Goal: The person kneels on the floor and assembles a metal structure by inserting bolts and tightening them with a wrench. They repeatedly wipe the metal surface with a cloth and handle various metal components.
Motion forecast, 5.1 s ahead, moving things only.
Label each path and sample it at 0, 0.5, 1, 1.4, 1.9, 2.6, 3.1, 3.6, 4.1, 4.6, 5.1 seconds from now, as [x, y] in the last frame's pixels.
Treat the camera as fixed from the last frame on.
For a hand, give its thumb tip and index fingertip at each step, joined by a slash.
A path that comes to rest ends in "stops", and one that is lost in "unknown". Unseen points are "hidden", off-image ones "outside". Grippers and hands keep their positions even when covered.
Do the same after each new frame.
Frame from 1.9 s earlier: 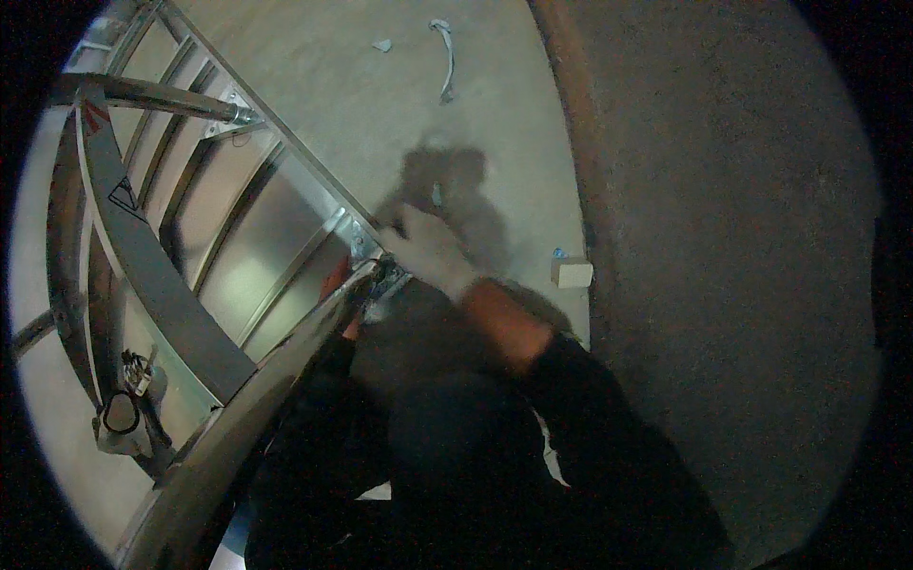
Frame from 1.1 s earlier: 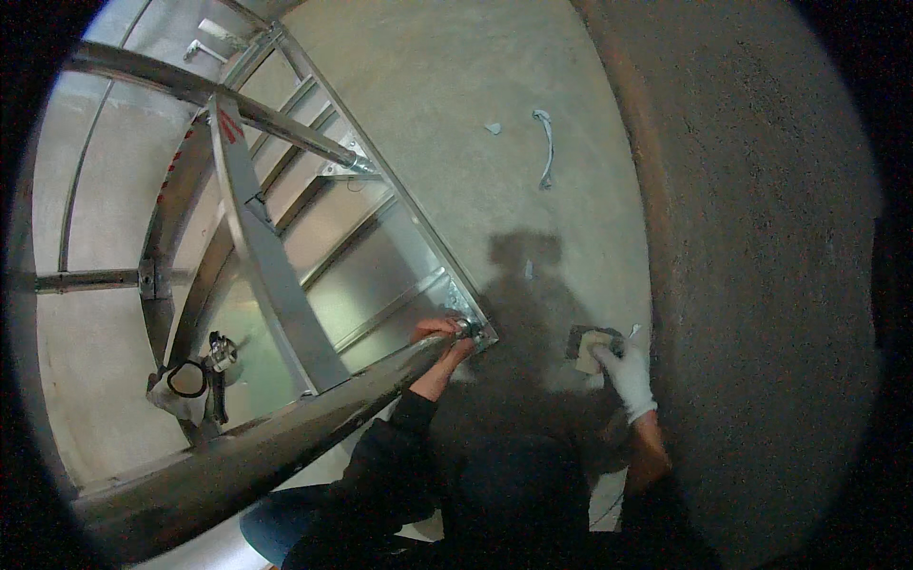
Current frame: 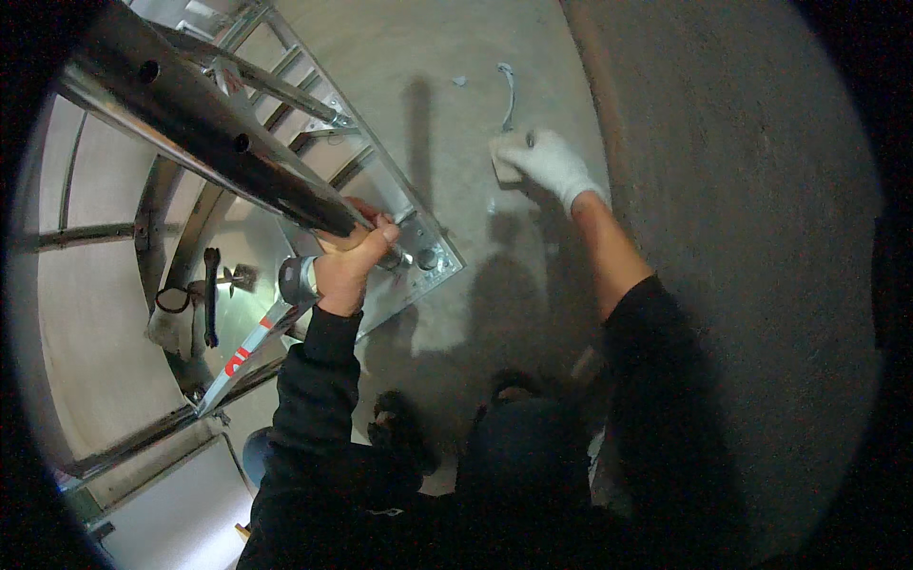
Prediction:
long steel pipe: [214, 140] [477, 74] [480, 85] [570, 89] stops
small pale wooden block: [505, 158] [580, 215] [580, 215] [575, 211] [563, 250] [524, 255] [424, 205] hidden hidden hidden hidden
wedge-shaped steel frame structure: [250, 242] [250, 242] [250, 242] [250, 242] [269, 220] [280, 187] [283, 200] [284, 201] [260, 206] [261, 211] [259, 219]
left hand: [392, 230]/[377, 215] [509, 173]/[492, 163] [498, 151]/[495, 155] [422, 212]/[408, 200] [422, 259]/[413, 249] [409, 265]/[400, 258] [400, 269]/[393, 262] [413, 269]/[407, 263] [419, 258]/[410, 246] [430, 261]/[416, 251] [447, 294]/[420, 261]
right hand: [505, 148]/[525, 154] [549, 245]/[567, 229] [562, 268]/[564, 263] [566, 222]/[592, 222] [565, 255]/[573, 251] [534, 255]/[530, 255] [481, 201]/[482, 211] [404, 199]/[400, 191] [489, 199]/[485, 197] [488, 213]/[480, 213] [468, 183]/[482, 174]

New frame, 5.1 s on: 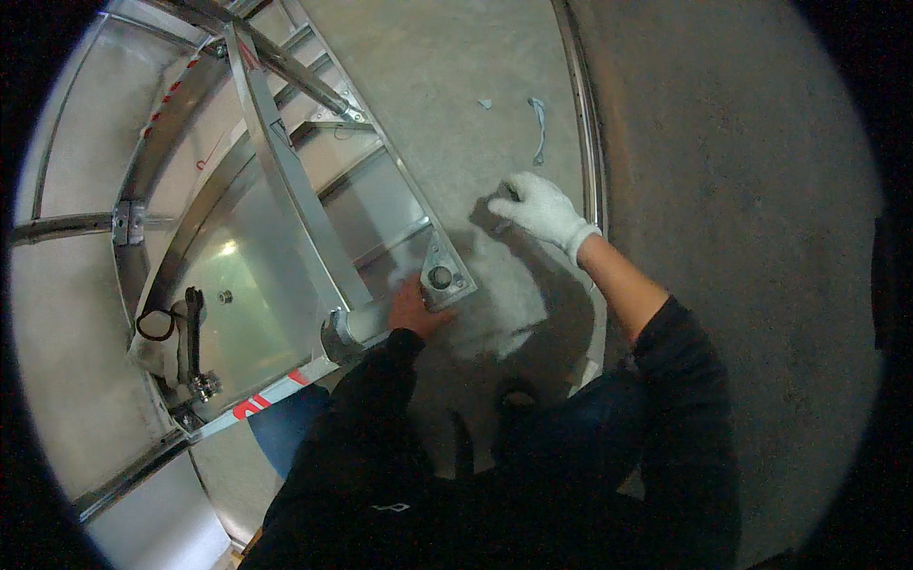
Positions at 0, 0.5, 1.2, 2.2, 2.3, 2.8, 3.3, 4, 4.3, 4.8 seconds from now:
small hex key: hidden [454, 246] [448, 245] [481, 284] [477, 285] [473, 285] [470, 286] [479, 277] [483, 274] [489, 268]
left hand: [448, 309]/[420, 273] [458, 316]/[431, 279] [460, 308]/[431, 266] [456, 282]/[428, 259] [456, 284]/[433, 255] [456, 283]/[443, 262] [463, 285]/[439, 259] [459, 293]/[453, 279] [462, 286]/[459, 276] [467, 280]/[465, 267]
right hand: [497, 206]/[507, 197] [463, 244]/[464, 243] [451, 251]/[457, 246] [481, 290]/[482, 291] [477, 290]/[478, 292] [476, 291]/[481, 290] [470, 293]/[477, 288] [480, 298]/[483, 292] [483, 296]/[485, 291] [489, 307]/[492, 285]

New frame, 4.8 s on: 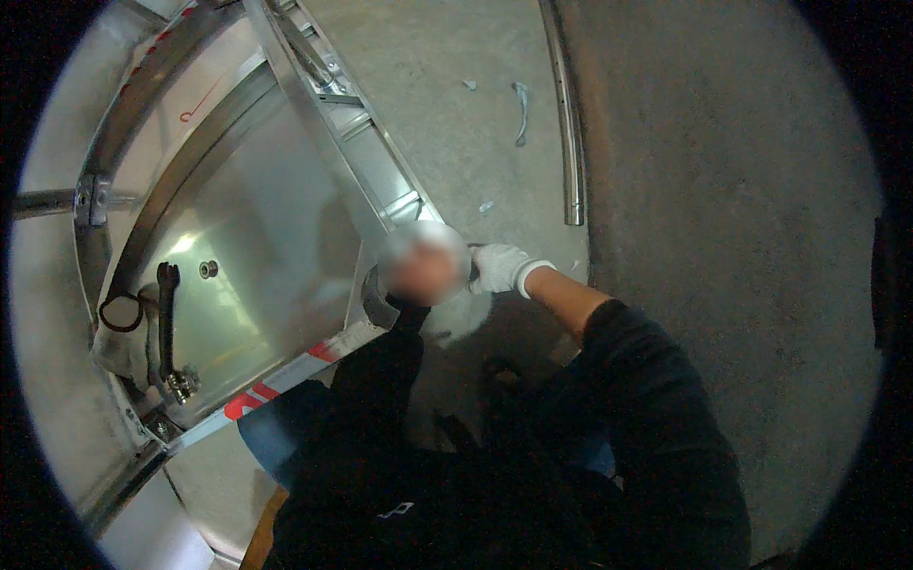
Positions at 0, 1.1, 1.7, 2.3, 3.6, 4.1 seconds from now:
small hex key: [474, 247] hidden [473, 301] hidden [452, 262] [449, 265]
left hand: [447, 261]/[445, 248] [449, 280]/[445, 264] [471, 306]/[463, 294] [435, 271]/[428, 263] stops
right hand: [476, 286]/[476, 264] [478, 232]/[471, 224] [486, 306]/[480, 302] [466, 270]/[461, 261] [460, 266]/[466, 261] [455, 272]/[463, 266]

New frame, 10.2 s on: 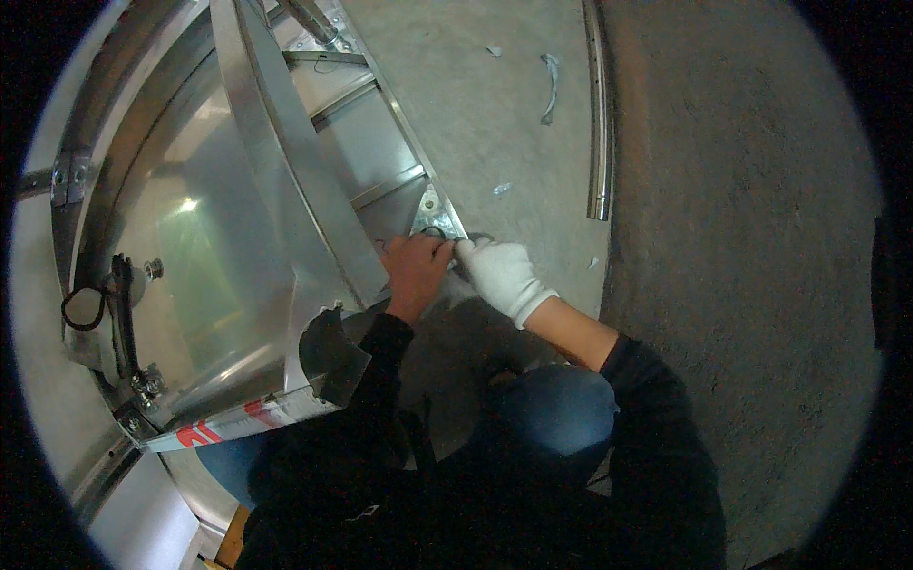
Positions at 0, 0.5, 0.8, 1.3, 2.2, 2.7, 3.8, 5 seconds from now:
right hand: [470, 261]/[474, 254] [474, 265]/[479, 256] [469, 264]/[476, 254] [466, 266]/[474, 261] [472, 269]/[471, 265] [472, 271]/[470, 264] [475, 278]/[481, 249] [476, 279]/[480, 258]

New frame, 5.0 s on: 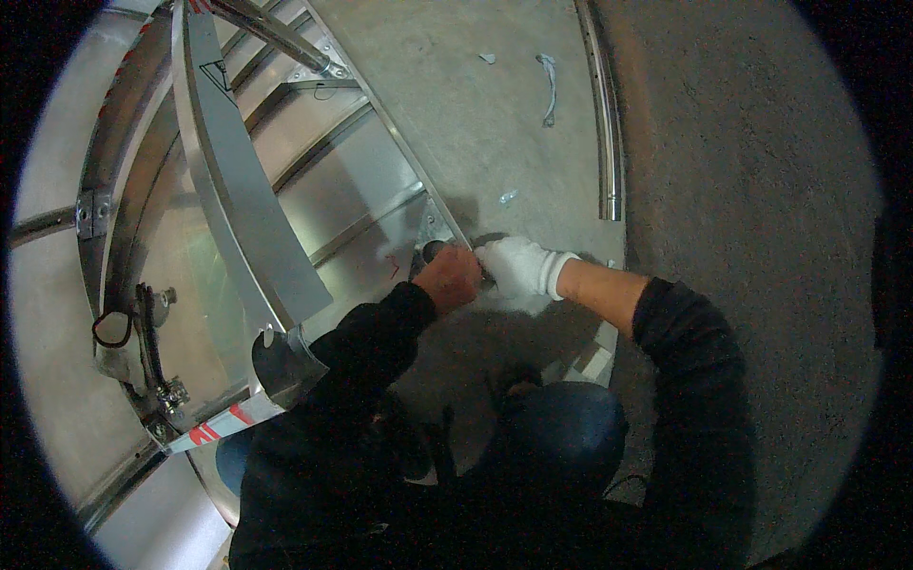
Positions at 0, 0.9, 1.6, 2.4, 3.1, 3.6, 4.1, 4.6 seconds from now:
small hex key: [476, 258] [475, 260] [467, 255] [459, 251] [465, 252] [460, 247] [455, 242] [501, 206]
left hand: [463, 275]/[459, 271] [465, 262]/[459, 265] [446, 272]/[438, 270] [434, 255]/[432, 257] [455, 264]/[453, 256] [464, 266]/[450, 258] [457, 265]/[453, 258] [426, 254]/[426, 248]
right hand: [486, 289]/[490, 268] [472, 239]/[475, 238] [457, 242]/[470, 239] [465, 292]/[466, 288] [466, 283]/[471, 265] [457, 259]/[452, 256] [461, 247]/[475, 233] [507, 225]/[512, 215]

